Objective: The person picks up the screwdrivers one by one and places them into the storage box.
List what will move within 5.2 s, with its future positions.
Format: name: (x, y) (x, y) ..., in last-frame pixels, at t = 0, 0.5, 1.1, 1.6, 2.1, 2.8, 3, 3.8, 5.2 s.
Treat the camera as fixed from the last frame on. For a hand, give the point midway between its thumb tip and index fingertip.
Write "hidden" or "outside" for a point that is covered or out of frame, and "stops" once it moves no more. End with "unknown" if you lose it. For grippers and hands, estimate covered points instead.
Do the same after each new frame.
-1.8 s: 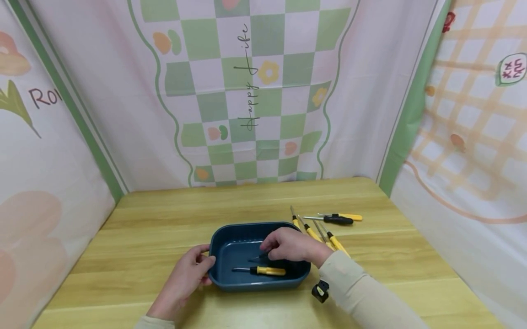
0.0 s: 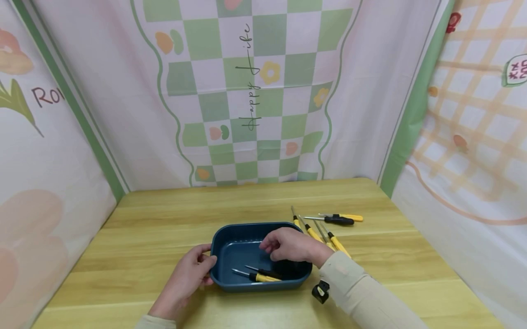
right hand: (277, 253) (275, 251) (270, 249) (272, 244) (278, 236) (290, 225) (295, 222) (315, 219) (337, 226)

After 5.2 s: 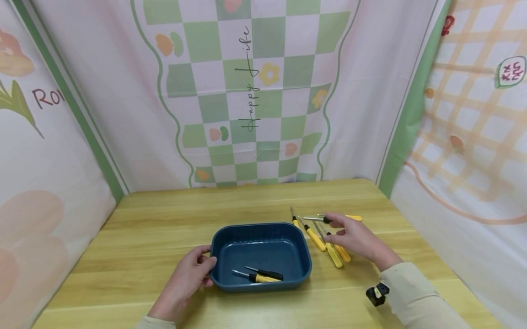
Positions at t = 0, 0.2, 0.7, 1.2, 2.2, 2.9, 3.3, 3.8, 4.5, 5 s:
yellow screwdriver with black collar: (338, 247) (338, 247) (338, 247) (338, 247) (346, 239) (349, 238) (348, 238) (347, 230) (341, 220) (324, 225)
right hand: (335, 226) (339, 229) (342, 235) (343, 238) (348, 242) (349, 241) (349, 240) (347, 232) (332, 223) (322, 222)

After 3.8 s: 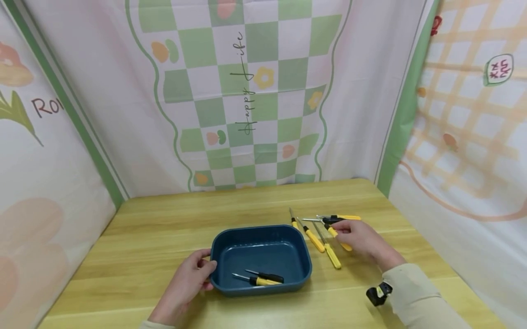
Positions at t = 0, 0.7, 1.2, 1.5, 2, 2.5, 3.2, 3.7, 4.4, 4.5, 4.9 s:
yellow screwdriver with black collar: (332, 231) (317, 222) (306, 223) (299, 224) (284, 228) (273, 238) (265, 248) (264, 259) (263, 265) stops
right hand: (345, 233) (330, 224) (320, 223) (313, 224) (299, 227) (289, 236) (280, 246) (278, 255) (278, 259) stops

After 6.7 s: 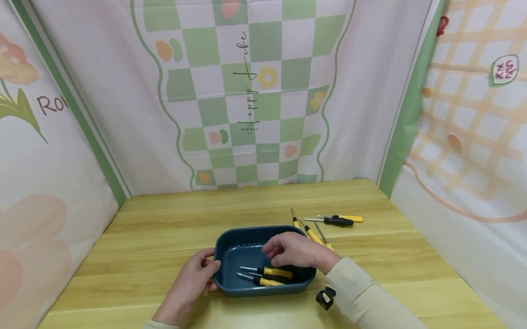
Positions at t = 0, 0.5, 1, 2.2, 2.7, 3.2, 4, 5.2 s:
right hand: (278, 258) (277, 253) (279, 246) (301, 225) (313, 224) (322, 225) (330, 230) (337, 244)

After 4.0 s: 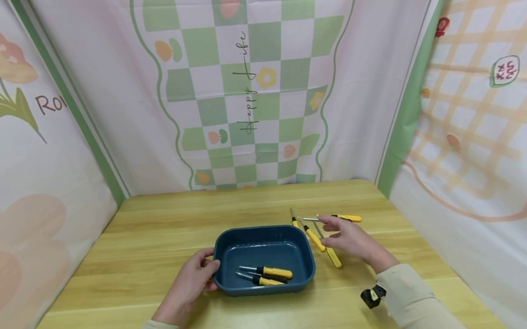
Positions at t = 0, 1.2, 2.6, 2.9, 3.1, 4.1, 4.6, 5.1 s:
long all-yellow-handled screwdriver: (329, 249) (329, 249) (329, 247) (329, 245) (329, 243) (317, 234) (310, 233) (304, 233)
right hand: (329, 229) (335, 243) (339, 248) (339, 247) (338, 246) (326, 236) (319, 234) (314, 234)

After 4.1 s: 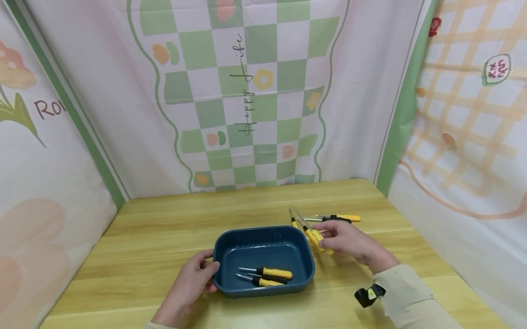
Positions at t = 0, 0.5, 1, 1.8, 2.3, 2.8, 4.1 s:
long all-yellow-handled screwdriver: (315, 234) (309, 233) (302, 233) (286, 239) (278, 244) (271, 248) (267, 259)
right hand: (325, 236) (318, 235) (312, 234) (299, 239) (290, 245) (284, 249) (281, 258)

